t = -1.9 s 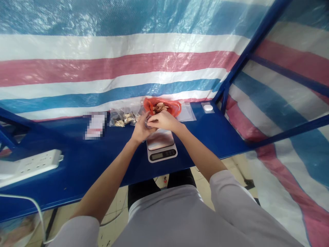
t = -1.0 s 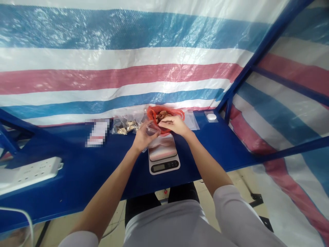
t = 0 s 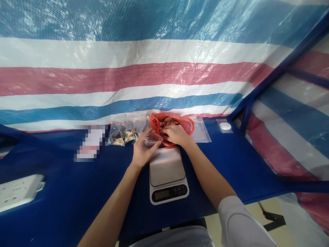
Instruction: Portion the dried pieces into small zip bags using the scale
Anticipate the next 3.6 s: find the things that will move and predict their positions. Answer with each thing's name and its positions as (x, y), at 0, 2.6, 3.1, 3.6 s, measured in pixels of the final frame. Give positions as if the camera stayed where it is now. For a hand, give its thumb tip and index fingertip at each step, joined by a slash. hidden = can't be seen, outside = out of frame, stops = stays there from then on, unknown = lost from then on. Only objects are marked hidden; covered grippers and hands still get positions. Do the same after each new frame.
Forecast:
left hand: (160, 141)/(153, 129) (164, 149)/(153, 128) (162, 146)/(153, 129) (162, 146)/(154, 130)

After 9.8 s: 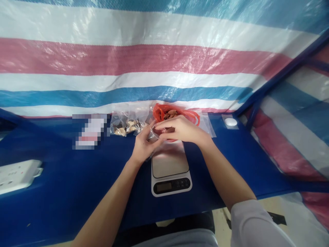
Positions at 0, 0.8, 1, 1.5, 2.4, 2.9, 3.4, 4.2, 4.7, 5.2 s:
small clear zip bag: (154, 139) (157, 139) (158, 140) (157, 133) (150, 133) (152, 133) (152, 134) (156, 135) (153, 136) (159, 136)
pinch of dried brown pieces: hidden hidden hidden hidden hidden hidden (176, 119) (162, 130) (160, 132) hidden
left hand: (165, 139)/(156, 120) (166, 143)/(160, 124) (166, 145)/(161, 124) (164, 137)/(161, 124) (156, 132)/(151, 122) (158, 132)/(154, 123) (159, 132)/(155, 124) (164, 139)/(161, 126) (164, 141)/(159, 123) (166, 144)/(162, 125)
right hand: (162, 136)/(156, 133) (163, 138)/(161, 141) (164, 141)/(162, 142) (164, 134)/(161, 132) (175, 120)/(169, 120) (180, 124)/(177, 125) (180, 122)/(176, 120) (165, 127)/(160, 130) (157, 132)/(155, 136) (162, 137)/(160, 139)

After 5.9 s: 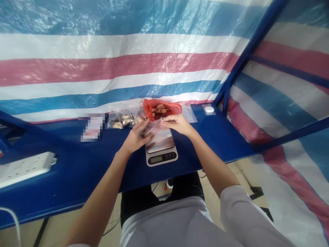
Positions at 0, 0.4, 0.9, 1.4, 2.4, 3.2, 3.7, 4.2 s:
left hand: (154, 135)/(151, 119) (155, 140)/(152, 127) (142, 134)/(142, 126) (142, 140)/(141, 131) (142, 140)/(141, 131) (153, 138)/(155, 130) (153, 128)/(154, 122) (157, 119)/(156, 121)
right hand: (161, 125)/(160, 125) (173, 128)/(172, 128) (181, 125)/(180, 125) (179, 133)/(177, 126) (178, 133)/(177, 126) (173, 129)/(174, 125) (167, 126)/(166, 123) (164, 117)/(163, 114)

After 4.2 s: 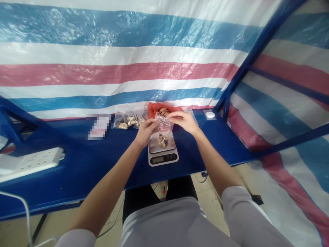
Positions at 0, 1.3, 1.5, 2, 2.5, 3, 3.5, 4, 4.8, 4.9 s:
left hand: (161, 121)/(159, 123) (152, 119)/(151, 122) (152, 121)/(152, 123) (153, 122)/(151, 124) (154, 122)/(152, 125) (154, 123)/(151, 125) (154, 124)/(152, 125) (155, 123)/(152, 125) stops
right hand: (168, 120)/(167, 117) (166, 118)/(166, 120) (166, 118)/(166, 121) (166, 119)/(167, 123) (167, 119)/(168, 122) (165, 120)/(167, 124) stops

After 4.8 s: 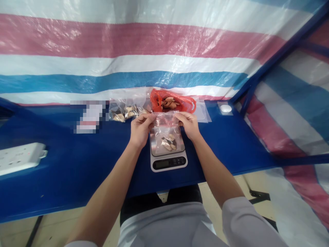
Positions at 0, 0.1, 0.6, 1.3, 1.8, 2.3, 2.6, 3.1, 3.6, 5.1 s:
left hand: (157, 116)/(153, 119) (157, 116)/(153, 119) (158, 117)/(155, 118) (161, 118)/(158, 121) (163, 119)/(161, 119) (165, 121)/(164, 120) (165, 121)/(164, 121) (166, 122)/(164, 121) (166, 122)/(164, 121) (164, 120)/(162, 121)
right hand: (175, 113)/(173, 117) (175, 113)/(173, 117) (173, 114)/(172, 119) (171, 116)/(171, 122) (171, 117)/(170, 123) (170, 119)/(170, 125) (168, 119)/(168, 124) (168, 120)/(169, 127) (169, 121)/(169, 126) (170, 119)/(171, 120)

